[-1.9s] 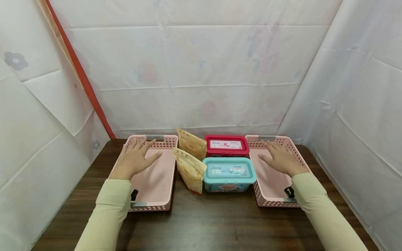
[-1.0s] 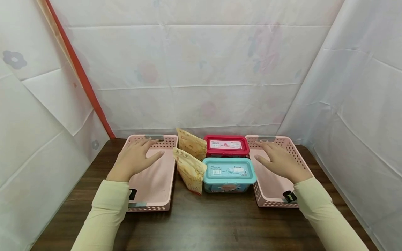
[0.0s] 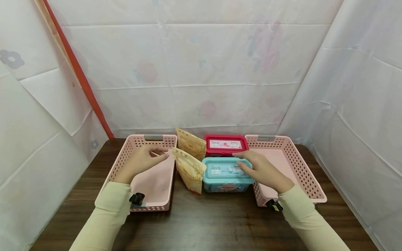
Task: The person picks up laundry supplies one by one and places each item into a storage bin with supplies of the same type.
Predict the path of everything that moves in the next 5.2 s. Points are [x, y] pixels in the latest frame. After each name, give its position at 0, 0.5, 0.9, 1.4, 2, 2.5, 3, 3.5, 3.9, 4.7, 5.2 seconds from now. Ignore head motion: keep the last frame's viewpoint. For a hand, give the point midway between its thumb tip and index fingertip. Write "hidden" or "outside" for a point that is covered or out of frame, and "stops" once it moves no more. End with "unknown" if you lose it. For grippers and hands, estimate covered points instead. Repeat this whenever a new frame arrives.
yellow stand-up pouch: [190, 170] [190, 170] [190, 170] [190, 170] [190, 170] [190, 170] [190, 169] [191, 165] [191, 160] [191, 155] [189, 154]
left hand: [163, 154] [166, 152] [169, 152] [172, 155] [171, 156] [171, 156] [171, 154] [171, 149] [171, 144] [170, 139] [167, 139]
right hand: [230, 161] [214, 168] [202, 173] [196, 177] [196, 180] [196, 179] [197, 179] [197, 175] [197, 170] [200, 166] [201, 163]

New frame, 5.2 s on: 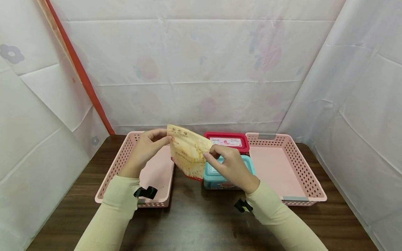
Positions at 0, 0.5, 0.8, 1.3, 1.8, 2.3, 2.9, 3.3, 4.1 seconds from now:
yellow stand-up pouch: [189, 151] [189, 151] [189, 149] [188, 150] [188, 151] [185, 148] [173, 148] [164, 148] [151, 144]
left hand: [167, 136] [164, 138] [165, 138] [163, 138] [161, 140] [157, 139] [145, 139] [135, 139] [121, 136]
right hand: [201, 160] [202, 153] [204, 148] [204, 144] [204, 142] [201, 141] [189, 140] [180, 138] [166, 134]

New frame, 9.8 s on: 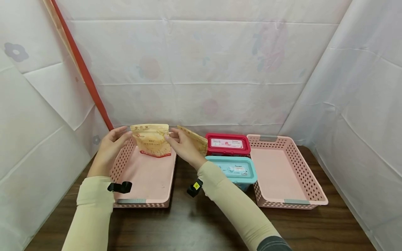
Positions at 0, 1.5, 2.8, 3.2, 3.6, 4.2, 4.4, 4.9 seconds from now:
left hand: [121, 129] [152, 137] [173, 139] [174, 138] [174, 137] [176, 134] stops
right hand: [162, 132] [188, 143] [204, 147] [205, 146] [205, 147] [204, 148] stops

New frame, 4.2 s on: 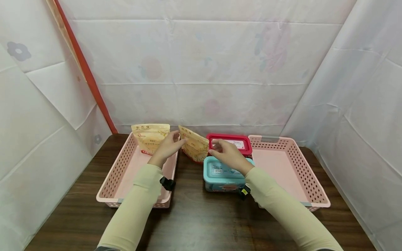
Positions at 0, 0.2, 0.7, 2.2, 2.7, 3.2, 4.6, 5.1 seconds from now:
yellow stand-up pouch: [195, 144] [194, 144] [194, 145] [194, 145] [195, 143] [195, 138] [195, 133] [195, 134]
left hand: [177, 134] [177, 133] [179, 132] [177, 131] [177, 128] [176, 121] [175, 115] [173, 118]
right hand: [205, 148] [203, 149] [202, 149] [203, 148] [204, 146] [205, 142] [206, 134] [209, 131]

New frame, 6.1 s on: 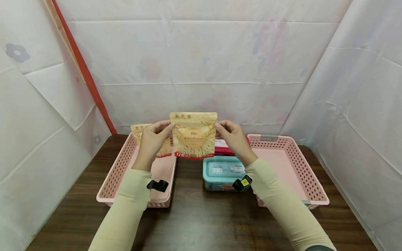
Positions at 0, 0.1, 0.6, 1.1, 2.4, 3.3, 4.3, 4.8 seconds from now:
yellow stand-up pouch: [194, 135] [194, 135] [188, 136] [175, 137] [145, 146] [142, 153] [144, 158] [143, 158]
left hand: [168, 123] [168, 123] [161, 124] [149, 125] [116, 135] [114, 142] [117, 149] [117, 149]
right hand: [209, 126] [209, 126] [204, 127] [191, 129] [159, 139] [154, 146] [154, 151] [153, 153]

